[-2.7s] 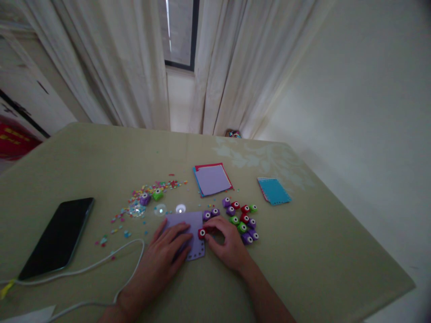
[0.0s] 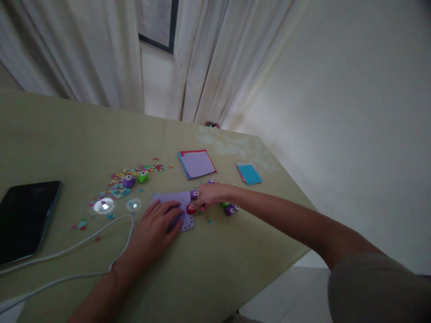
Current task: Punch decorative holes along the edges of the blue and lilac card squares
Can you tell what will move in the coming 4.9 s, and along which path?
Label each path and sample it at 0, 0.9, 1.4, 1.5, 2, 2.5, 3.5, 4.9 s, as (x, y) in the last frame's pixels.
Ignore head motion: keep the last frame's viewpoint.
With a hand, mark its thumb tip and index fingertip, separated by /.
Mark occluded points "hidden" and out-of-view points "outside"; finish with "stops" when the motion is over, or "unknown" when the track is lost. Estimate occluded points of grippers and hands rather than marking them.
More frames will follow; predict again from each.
lilac card square with punched edges: (175, 210) (179, 224) (179, 219) (174, 218) (181, 223) (182, 225) (176, 214) (177, 213)
green craft punch: (143, 177) (143, 177) (170, 186) (181, 188) (190, 195) (192, 196) (196, 205) (192, 207)
left hand: (180, 222)/(184, 212) (186, 229)/(184, 203) (176, 226)/(179, 212) (172, 223)/(175, 217) (187, 228)/(182, 213) (188, 232)/(185, 217) (178, 224)/(177, 203) (177, 224)/(177, 204)

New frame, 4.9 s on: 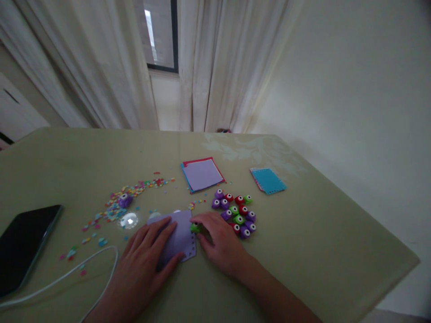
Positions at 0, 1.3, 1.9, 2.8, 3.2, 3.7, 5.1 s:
lilac card square with punched edges: (176, 236) (177, 237) (177, 236) (179, 235) (178, 237) (176, 256) (171, 239)
green craft punch: (195, 228) (194, 227) (195, 226) (194, 211) (194, 205) (217, 212) (217, 212)
purple craft punch: (125, 201) (125, 201) (125, 201) (125, 201) (125, 201) hidden (189, 227)
left hand: (177, 250)/(176, 224) (179, 256)/(183, 224) (180, 254)/(183, 224) (181, 253)/(184, 224) (181, 254)/(184, 225) (182, 261)/(186, 230) (177, 249)/(176, 221)
right hand: (201, 234)/(189, 222) (200, 233)/(190, 222) (199, 228)/(202, 232) (193, 220)/(196, 221) (184, 211)/(180, 207) (134, 204)/(131, 201) (192, 238)/(182, 219)

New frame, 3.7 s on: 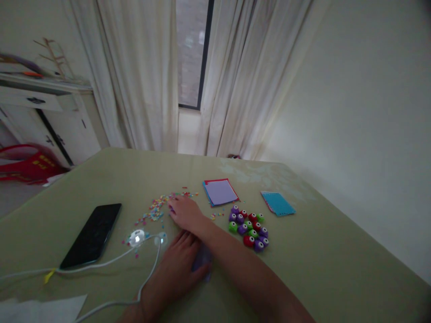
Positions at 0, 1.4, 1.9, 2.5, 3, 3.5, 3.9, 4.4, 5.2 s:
lilac card square with punched edges: (201, 258) (197, 243) (197, 242) (197, 244) (196, 244) (194, 232) (194, 231) (196, 231) (201, 230)
purple craft punch: hidden (213, 233) (213, 233) (213, 234) (212, 235) (213, 242) (212, 248) stops
left hand: (206, 263)/(209, 236) (201, 253)/(202, 228) (201, 252)/(202, 227) (201, 255)/(204, 228) (200, 255)/(203, 229) (193, 258)/(209, 234) (186, 261)/(211, 238) (186, 259)/(209, 236) (187, 257)/(214, 240)
right hand: (171, 209)/(168, 207) (215, 243)/(208, 225) (215, 243)/(208, 226) (216, 244)/(207, 228) (214, 244)/(206, 228) (213, 250)/(207, 237) (211, 258)/(207, 243) (210, 255)/(208, 244) (208, 259)/(208, 246)

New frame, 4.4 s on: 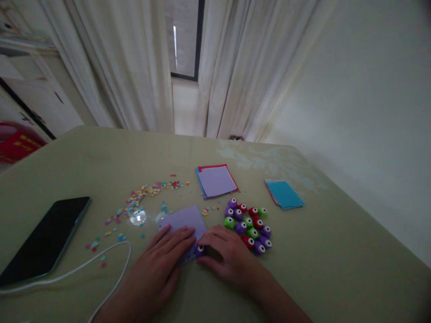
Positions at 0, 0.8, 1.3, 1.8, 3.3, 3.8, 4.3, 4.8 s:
lilac card square with punched edges: (183, 230) (189, 229) stops
purple craft punch: (200, 251) (199, 256) (199, 257) (199, 259) (199, 263) (200, 261) (200, 261) hidden
left hand: (169, 262)/(197, 237) (171, 260)/(204, 242) (167, 263)/(203, 245) (173, 261)/(202, 247) (188, 268)/(199, 242) (188, 268)/(200, 242) (193, 268)/(207, 245) (198, 267)/(208, 257)
right hand: (197, 262)/(196, 248) (195, 267)/(195, 251) (195, 269)/(195, 253) (206, 251)/(207, 241) (201, 272)/(198, 265) (202, 271)/(200, 264) (203, 270)/(202, 265) (211, 270)/(209, 272)

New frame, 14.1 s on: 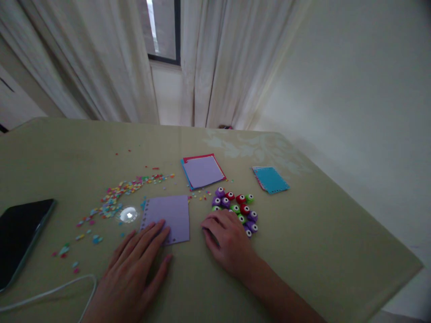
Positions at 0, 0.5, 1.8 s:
lilac card square with punched edges: (167, 220) (172, 228) (189, 298)
left hand: (168, 258)/(172, 230) (166, 256)/(170, 231) (240, 242)/(237, 191)
right hand: (206, 230)/(201, 228) (215, 217)/(211, 214) (244, 189)/(237, 186)

